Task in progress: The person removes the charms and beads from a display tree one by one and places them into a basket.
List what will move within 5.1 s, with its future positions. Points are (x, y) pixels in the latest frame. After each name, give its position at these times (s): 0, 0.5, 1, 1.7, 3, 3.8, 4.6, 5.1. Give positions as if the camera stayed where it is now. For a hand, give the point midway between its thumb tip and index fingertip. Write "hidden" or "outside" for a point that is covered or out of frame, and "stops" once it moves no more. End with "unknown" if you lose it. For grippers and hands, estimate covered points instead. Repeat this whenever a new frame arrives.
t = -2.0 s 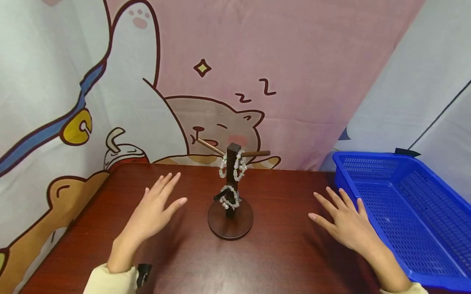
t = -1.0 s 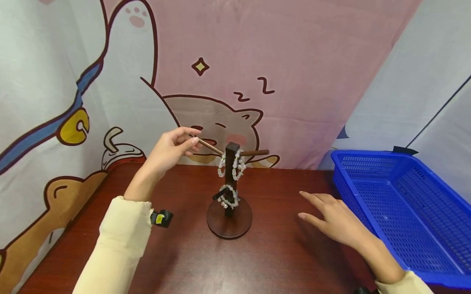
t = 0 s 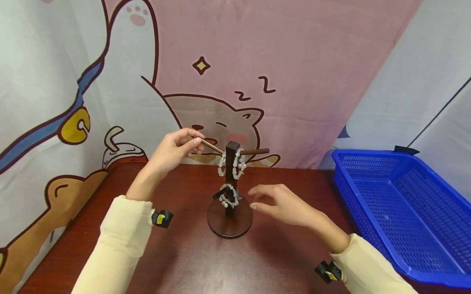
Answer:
clear bead bracelet with charms: (229, 196) (229, 196) (228, 195) (229, 196) (219, 203) (228, 216) (251, 204) (266, 192)
right hand: (255, 201) (243, 199) (240, 197) (240, 197) (229, 206) (238, 211) (262, 199) (275, 187)

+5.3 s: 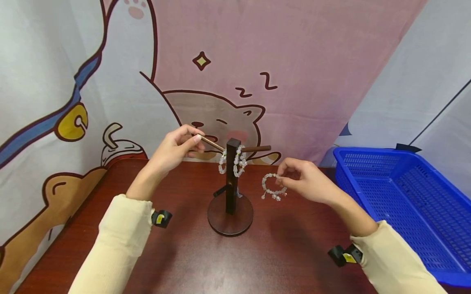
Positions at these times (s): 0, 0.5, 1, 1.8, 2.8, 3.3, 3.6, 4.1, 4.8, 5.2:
clear bead bracelet with charms: (274, 185) (303, 174) (340, 172) (377, 176) (379, 185) (381, 211) stops
right hand: (284, 180) (313, 168) (351, 166) (391, 169) (391, 180) (389, 175) (392, 164) (370, 152) (324, 160) (306, 167)

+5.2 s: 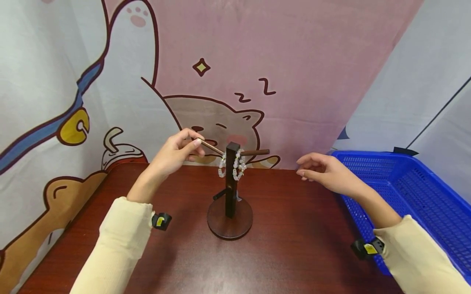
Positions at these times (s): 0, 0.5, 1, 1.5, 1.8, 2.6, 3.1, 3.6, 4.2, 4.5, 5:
white bead bracelet with charms: (240, 165) (240, 165) (240, 165) (240, 165) (238, 164) (240, 163) (244, 164) (249, 163) (255, 163) (258, 163) (264, 162)
right hand: (304, 170) (283, 175) (261, 182) (243, 183) (240, 182) (244, 183) (253, 182) (262, 181) (270, 181) (275, 181) (281, 179)

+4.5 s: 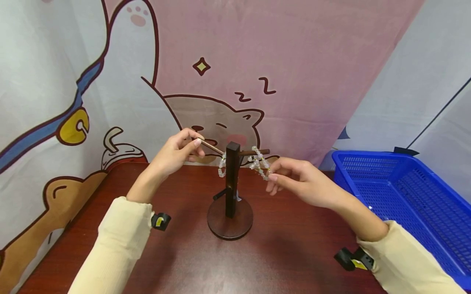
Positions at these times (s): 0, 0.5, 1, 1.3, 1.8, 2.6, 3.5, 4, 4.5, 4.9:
white bead bracelet with charms: (258, 163) (264, 162) (267, 162) (269, 161) (269, 187) (290, 182) (334, 174) (358, 172) (374, 177) (377, 182)
right hand: (275, 180) (281, 179) (284, 177) (286, 176) (289, 175) (304, 171) (350, 162) (376, 162) (392, 169) (395, 174)

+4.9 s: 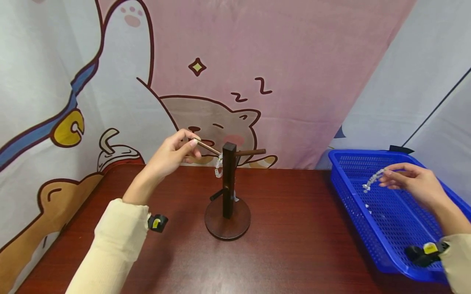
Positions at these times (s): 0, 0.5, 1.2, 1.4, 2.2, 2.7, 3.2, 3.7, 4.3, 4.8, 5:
white bead bracelet with charms: (373, 180) (373, 185) (367, 204) stops
left hand: (203, 142) (203, 142) (203, 142) (203, 142) (203, 142) (203, 142) (202, 142) (202, 142) (204, 141) (204, 158) (212, 179)
right hand: (390, 173) (390, 179) (389, 180) (390, 176) (375, 156) (331, 157) (294, 164) (271, 158) (265, 155) (266, 157) (267, 159)

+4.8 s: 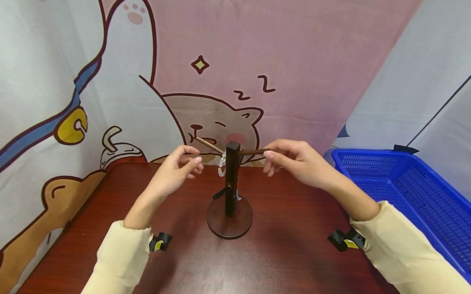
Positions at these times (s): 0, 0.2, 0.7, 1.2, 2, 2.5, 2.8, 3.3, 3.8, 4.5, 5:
blue fish charm keychain: (238, 195) (238, 195) (238, 195) (238, 195) (238, 195) (238, 195) (243, 200) (243, 200) (244, 202) (249, 198) (253, 195)
left hand: (206, 156) (214, 178) (224, 199) (218, 197) (215, 186) (216, 182) stops
right hand: (269, 156) (270, 157) (269, 157) (271, 162) (272, 190) (263, 198) (257, 198) (253, 197) (255, 199) (264, 196) (267, 194)

